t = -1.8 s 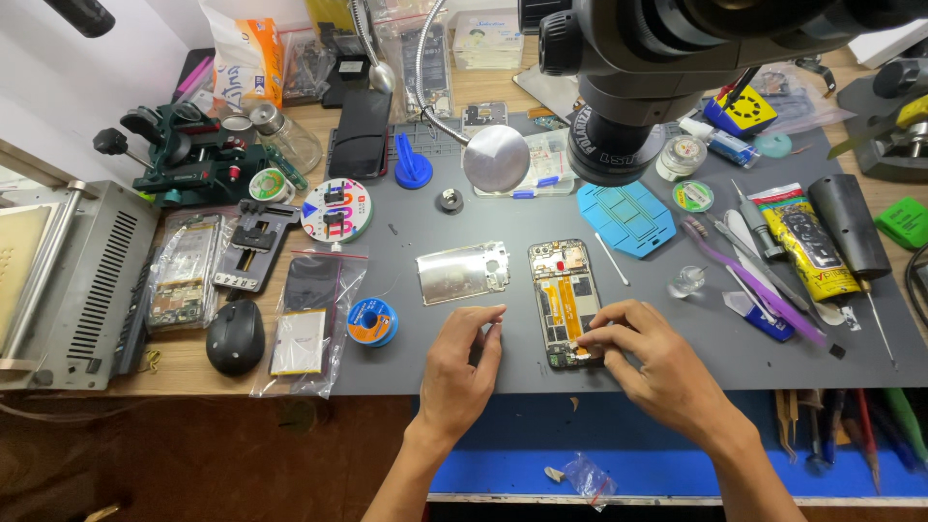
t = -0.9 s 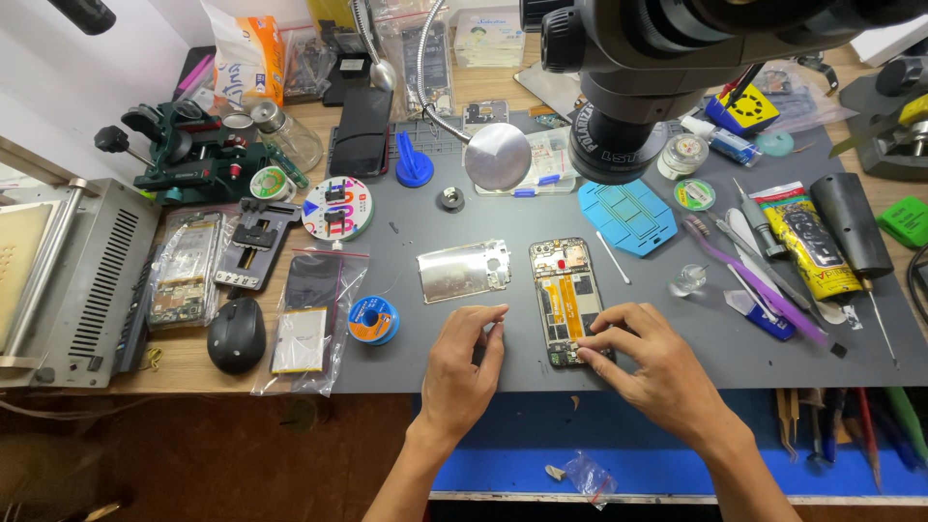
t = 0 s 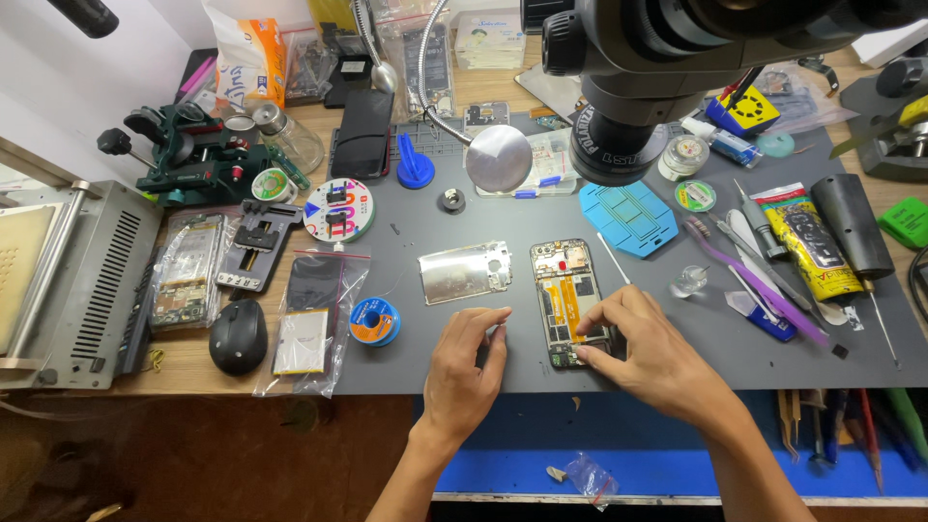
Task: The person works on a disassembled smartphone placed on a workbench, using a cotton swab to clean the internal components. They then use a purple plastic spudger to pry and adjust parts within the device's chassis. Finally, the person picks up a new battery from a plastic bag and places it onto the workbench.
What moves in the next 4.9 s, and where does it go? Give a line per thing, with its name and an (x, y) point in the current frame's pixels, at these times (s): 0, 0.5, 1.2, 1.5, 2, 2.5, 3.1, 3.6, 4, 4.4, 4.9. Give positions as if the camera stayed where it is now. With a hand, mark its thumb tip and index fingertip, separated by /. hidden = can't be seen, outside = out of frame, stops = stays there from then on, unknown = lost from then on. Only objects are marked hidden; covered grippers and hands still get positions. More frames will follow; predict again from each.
disassembled smartphone: (570, 303) (570, 303) (570, 303) (567, 298) (579, 329) (534, 331) (530, 333) (530, 332) (530, 329) (509, 312) (506, 312)
left hand: (500, 334)/(509, 313) (500, 333)/(510, 314) (488, 328)/(496, 309) (472, 320)/(478, 297) (465, 317)/(463, 285) (491, 318)/(493, 290) (569, 348)/(587, 297) (584, 361)/(582, 282) (573, 360)/(566, 266) (528, 348)/(526, 296) (520, 349)/(533, 298)
right hand: (584, 354)/(584, 341) (583, 354)/(583, 339) (606, 324)/(612, 330) (538, 339)/(595, 262) (594, 375)/(598, 284) (579, 354)/(566, 292) (619, 328)/(609, 314) (618, 340)/(608, 316) (624, 329)/(614, 303) (572, 330)/(569, 278) (563, 335)/(566, 276)

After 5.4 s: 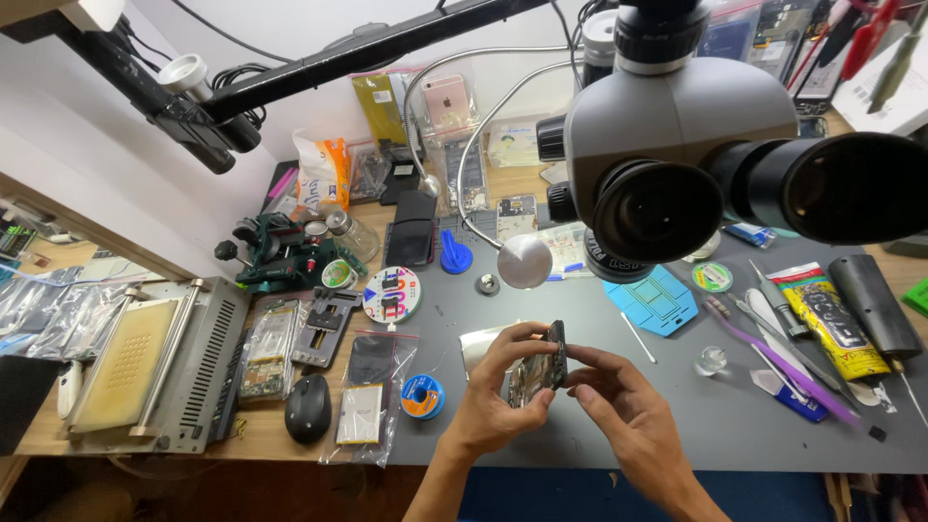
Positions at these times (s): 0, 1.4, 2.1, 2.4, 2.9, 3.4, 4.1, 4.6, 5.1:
disassembled smartphone: (536, 368) (559, 398) (548, 399) stops
blue solder wire spool: (422, 396) (422, 396) (422, 396) (422, 396) (422, 396) (422, 396) (422, 396) (422, 396) (463, 368)
clear zip bag: (370, 396) (370, 396) (370, 396) (370, 396) (370, 396) (370, 396) (370, 396) (372, 382) (372, 373)
left hand: (548, 393)/(555, 348) (547, 387)/(547, 357) (549, 288)/(522, 260) (553, 285)/(528, 249) (542, 273)/(535, 237) (537, 322)/(519, 268) (376, 384)/(336, 362) (396, 395)/(345, 359) (389, 398)/(347, 357)
right hand: (580, 391)/(571, 350) (654, 243)/(656, 218) (668, 236)/(656, 218) (658, 253)/(681, 263) (685, 240)/(709, 241) (758, 248)/(775, 229) (589, 402)/(588, 339) (503, 437)/(497, 372) (459, 383)/(457, 344)

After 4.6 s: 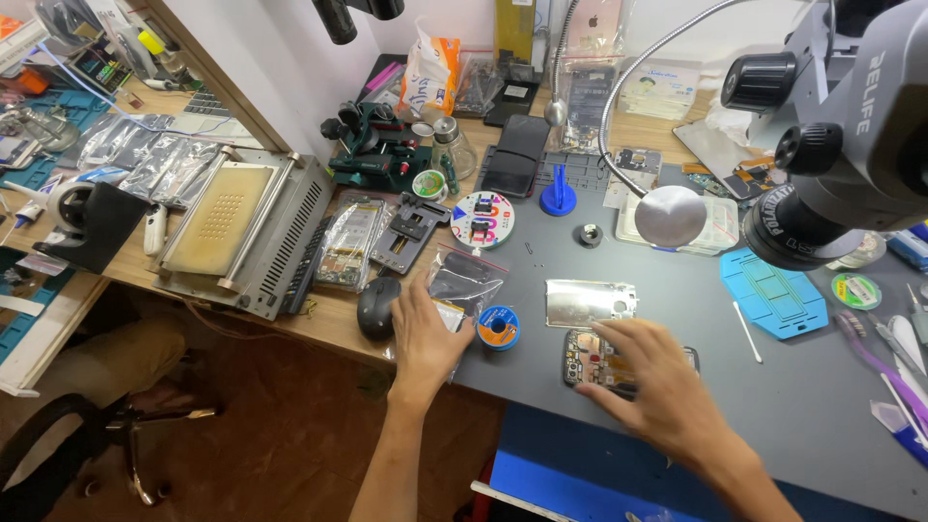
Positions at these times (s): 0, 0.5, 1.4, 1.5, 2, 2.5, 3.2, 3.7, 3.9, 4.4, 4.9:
blue solder wire spool: (499, 326) (556, 312) (777, 272) hidden hidden hidden hidden hidden hidden hidden hidden
clear zip bag: (454, 302) (462, 292) (510, 316) (513, 314) (508, 313) (521, 314) (547, 299) (535, 300) stops
silver phone battery: (448, 318) (447, 313) (483, 323) (485, 320) (482, 318) (496, 316) (524, 308) stops
black phone back cover: (461, 280) (466, 278) (518, 312) (520, 310) (518, 309) (529, 314) (561, 298) stops
silver metal shield plate: (590, 303) (590, 303) (590, 303) (590, 303) (593, 303) (594, 300) (671, 293) stops
light blue octagonal repair pad: (774, 294) (774, 294) (774, 294) (802, 274) (788, 273) stops
left hand: (469, 320)/(426, 272) (464, 322)/(431, 270) (480, 348)/(489, 295) (482, 348)/(491, 294) (482, 344)/(493, 290) (492, 343)/(508, 289) (523, 332)/(535, 272) (521, 332)/(529, 268) (521, 334)/(529, 267) (525, 337)/(536, 270) (529, 336)/(536, 271)
right hand: (580, 390)/(591, 326) (549, 326)/(556, 286) (779, 320)/(834, 266) (782, 300)/(833, 256) (652, 303)/(667, 328) (624, 291)/(632, 302) (630, 303)/(636, 303) (599, 299)/(596, 304) (605, 293)/(589, 292) (585, 297)/(593, 307) (582, 300)/(588, 293)

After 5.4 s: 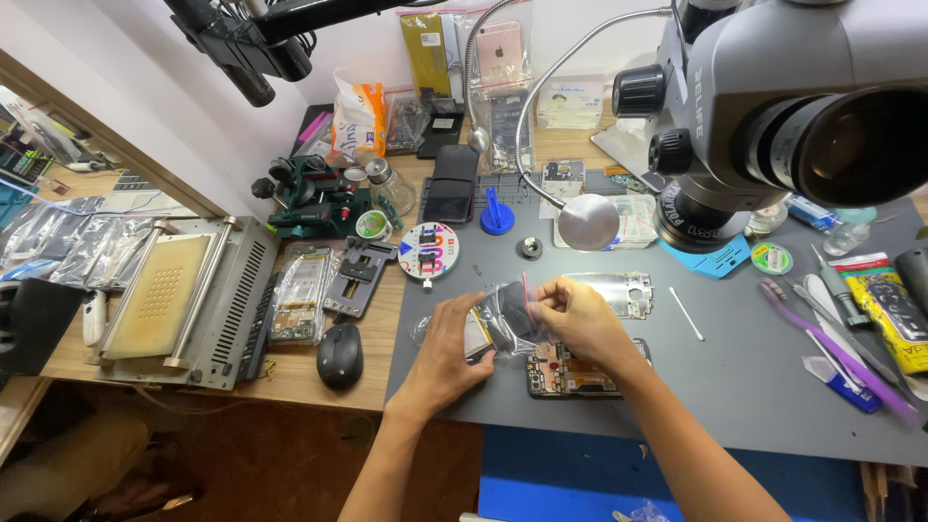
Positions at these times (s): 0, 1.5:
silver phone battery: (474, 335) (515, 314)
black phone back cover: (509, 315) (556, 311)
right hand: (528, 313)/(530, 306) (564, 300)/(557, 297)

